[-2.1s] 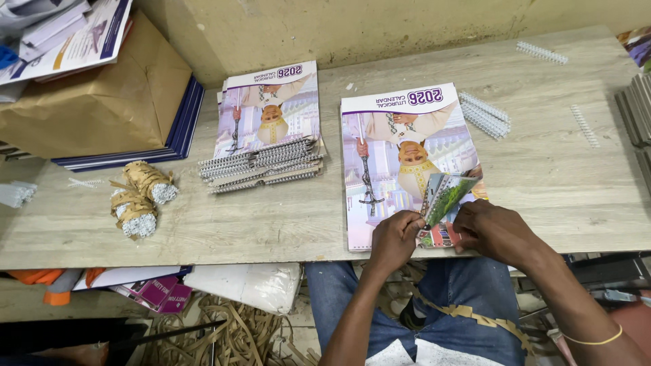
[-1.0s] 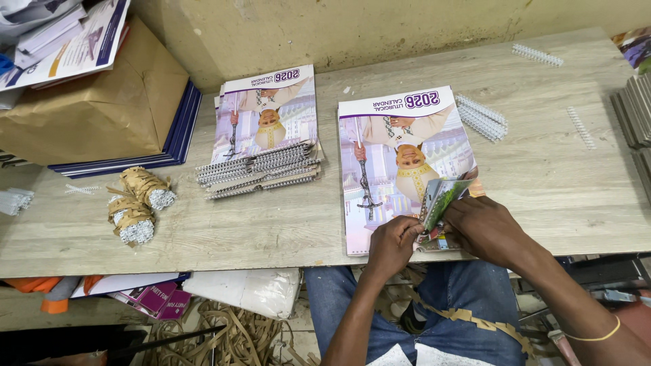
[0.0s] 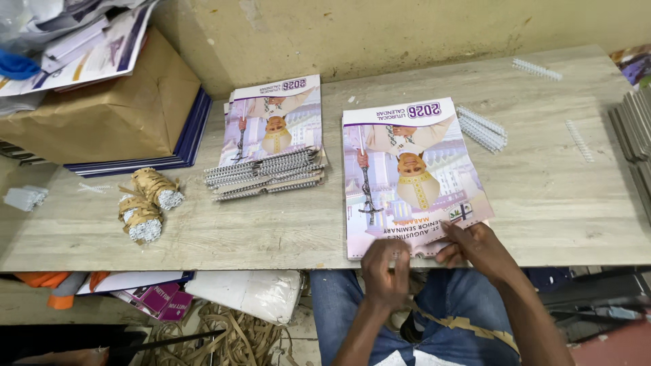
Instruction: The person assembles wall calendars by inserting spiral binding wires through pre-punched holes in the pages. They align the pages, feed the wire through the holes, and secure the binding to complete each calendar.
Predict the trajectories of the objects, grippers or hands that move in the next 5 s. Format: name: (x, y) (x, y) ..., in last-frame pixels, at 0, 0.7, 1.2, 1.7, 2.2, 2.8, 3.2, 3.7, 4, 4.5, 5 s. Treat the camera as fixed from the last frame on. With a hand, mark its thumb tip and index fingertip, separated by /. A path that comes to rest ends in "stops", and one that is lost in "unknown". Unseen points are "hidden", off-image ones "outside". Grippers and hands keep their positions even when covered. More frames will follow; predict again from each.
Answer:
2026 liturgical calendar: (411, 175) (416, 202) (414, 203) (419, 191) (416, 189) (418, 193) (418, 190) (417, 189) (420, 189) (414, 190) (412, 185)
punched cardboard strip: hidden outside outside (443, 266) (438, 266) (441, 269) (445, 262) (445, 260) (448, 261) (441, 263) (438, 257)
white spiral binding wire: (580, 142) (580, 142) (580, 142) (580, 142) (580, 142) (524, 143) (392, 289) (388, 284) (412, 281) (406, 280) (403, 278)
left hand: (406, 256)/(410, 250) (365, 282)/(367, 278) (362, 280)/(363, 276) (360, 279)/(367, 278) (364, 284)/(368, 281) (366, 284)/(368, 282) (370, 281)/(375, 279) (377, 286)/(378, 279) (384, 286)/(383, 282) (377, 286)/(377, 286) (391, 286)/(385, 282)
right hand: (445, 224)/(435, 249) outside outside (502, 289)/(481, 247) (492, 267)/(478, 232) (531, 162)/(521, 159) (402, 293)/(395, 291) (391, 292)/(395, 286) (400, 299)/(400, 311) (437, 274)/(435, 288) (424, 281)/(424, 324)

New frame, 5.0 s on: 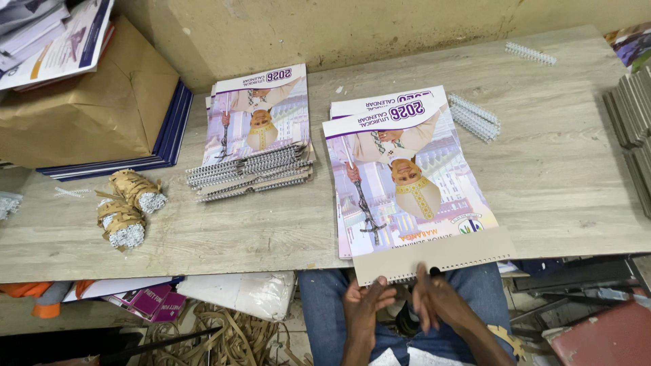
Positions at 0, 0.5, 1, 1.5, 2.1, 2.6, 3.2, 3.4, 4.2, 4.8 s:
punched cardboard strip: (432, 256) (439, 265) (439, 267) (436, 268) (436, 266) (436, 268) (432, 263) (433, 262) (420, 261) (415, 264)
white spiral binding wire: (397, 281) (411, 285) (410, 285) (408, 286) (409, 283) (408, 285) (406, 281) (407, 280) (381, 280) (375, 282)
white spiral binding wire: hidden hidden hidden hidden hidden (602, 144) (585, 246) (581, 240) (476, 308) (461, 279)
small bunch of white binding wires: hidden (475, 109) (506, 97) (562, 99) (523, 123) (560, 147) (559, 154) stops
left hand: (385, 287)/(378, 283) (388, 287)/(387, 292) (389, 289)/(387, 290) (386, 289)/(384, 286) (385, 288)/(384, 285) (385, 287)/(384, 285) (383, 284)/(382, 283) (383, 285)/(384, 286) (423, 271)/(438, 282) (415, 275)/(429, 290)
right hand: (418, 282)/(419, 326) (483, 115)/(480, 107) (508, 123)/(526, 124) (571, 114)/(560, 112) (522, 144)/(541, 139) (592, 146)/(581, 136) (582, 256)/(606, 238) (585, 256)/(582, 238) (470, 288)/(454, 308) (446, 285)/(468, 322)

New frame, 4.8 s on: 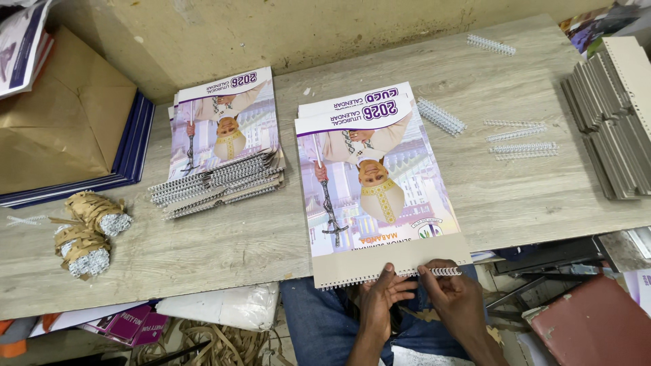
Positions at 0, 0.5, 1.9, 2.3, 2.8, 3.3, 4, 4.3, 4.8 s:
2026 liturgical calendar: (374, 183) (377, 186) (231, 147) (214, 131) (220, 130) stops
punched cardboard strip: (392, 260) (396, 264) (235, 216) (199, 165) (205, 165) (205, 165) (205, 165) hidden hidden
white spiral binding wire: (351, 284) (356, 286) (190, 247) hidden hidden hidden hidden hidden hidden
white spiral binding wire: (435, 271) (445, 270) (276, 227) hidden hidden hidden hidden hidden hidden
left hand: (392, 272)/(406, 285) (411, 278)/(410, 283) (199, 237)/(196, 253) (178, 171)/(180, 190) (410, 265)/(400, 234) (411, 245)/(406, 246) (378, 232)/(377, 238) (372, 228)/(363, 222) (379, 236)/(390, 232)
right hand: (421, 279)/(445, 314) (428, 282)/(431, 295) (292, 216)/(286, 260) (231, 160)/(243, 165) (384, 309)/(375, 314) (443, 291)/(430, 282) (429, 255)/(425, 243) (431, 256)/(430, 245) (433, 245)/(427, 239)

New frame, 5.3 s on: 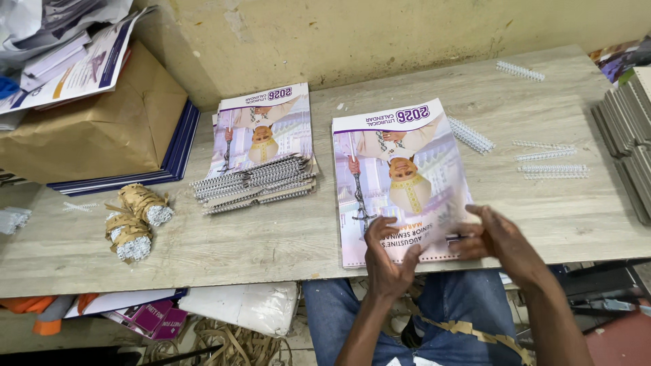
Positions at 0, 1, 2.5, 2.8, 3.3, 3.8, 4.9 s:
2026 liturgical calendar: (403, 178) (409, 203) (412, 197) stops
punched cardboard strip: hidden outside (435, 268) (434, 271) (433, 270) (433, 269) (441, 267)
white spiral binding wire: hidden hidden hidden (528, 176) (517, 181) (512, 204) (377, 293)
left hand: (413, 254)/(391, 231) (360, 289)/(360, 285) (365, 292)/(365, 288) (365, 292)/(365, 290) (363, 291)/(364, 290) (363, 291)/(364, 289) (365, 289)/(369, 286)
right hand: (482, 218)/(459, 233) (649, 151)/outside (507, 223)/(497, 205) (542, 183)/(541, 168) (530, 195)/(526, 188) (523, 214)/(525, 211) (392, 305)/(379, 300)

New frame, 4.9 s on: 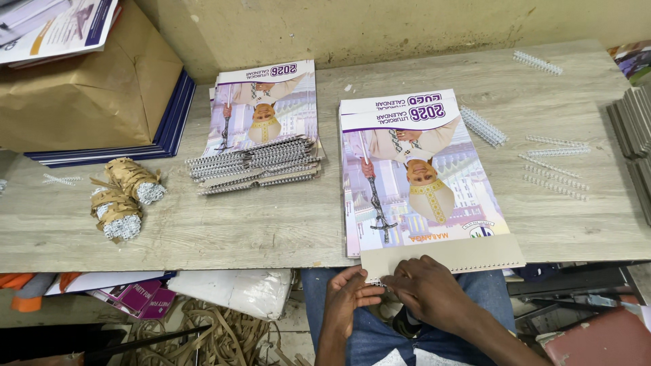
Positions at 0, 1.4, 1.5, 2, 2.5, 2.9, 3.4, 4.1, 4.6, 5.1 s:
punched cardboard strip: (442, 257) (444, 258) (444, 254) (441, 256) (438, 263) (436, 264) (432, 263) (430, 259) (422, 257) (423, 258)
white spiral binding wire: (380, 282) (398, 280) (398, 277) (403, 279) (404, 282) (389, 284) (384, 284) (385, 279) (379, 275) (380, 277)
white spiral binding wire: (554, 187) (554, 187) (554, 187) (554, 187) (528, 194) (527, 216) (465, 276) (477, 272) (465, 270) (466, 272)
left hand: (367, 277)/(371, 274) (376, 281)/(374, 275) (377, 279)/(375, 272) (389, 279)/(373, 282) (385, 279)/(380, 289) (439, 274)/(445, 279) (435, 274)/(437, 275) (442, 276)/(442, 280) stops
right hand: (396, 294)/(383, 289) (421, 278)/(427, 285) (421, 275)/(434, 273) (424, 288)/(427, 318) (540, 204)/(541, 202) (535, 231)/(520, 216) (466, 292)/(454, 284) (465, 291)/(459, 302) (479, 270)/(477, 274) (476, 270)/(459, 281)

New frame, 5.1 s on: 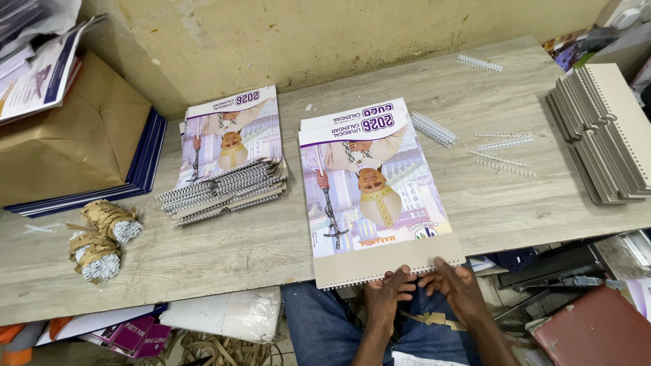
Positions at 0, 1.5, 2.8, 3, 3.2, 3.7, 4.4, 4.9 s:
2026 liturgical calendar: (372, 190) (225, 165) stops
2026 liturgical calendar: hidden (364, 175) (379, 200) (379, 200) (378, 198) (377, 200) (378, 192) (377, 192)
punched cardboard strip: (389, 260) (223, 209) stops
punched cardboard strip: hidden hidden (628, 113) (628, 113) (628, 113) (641, 91) (397, 260) (392, 263)
white spiral binding wire: (351, 284) (202, 230) stops
white spiral binding wire: (429, 268) (253, 212) stops
left hand: (408, 273)/(413, 280) (265, 246)/(267, 247) (328, 282)/(345, 277) (342, 282)/(348, 277) (343, 279)/(347, 275) (342, 280)/(344, 274) (333, 282)/(343, 281) (337, 284)/(345, 282)
right hand: (439, 265)/(426, 278) (299, 292)/(301, 304) (437, 264)/(422, 292) (540, 229)/(521, 240) (600, 140)/(645, 154) (623, 125)/(650, 153) (449, 277)/(429, 241) (443, 281)/(422, 246)

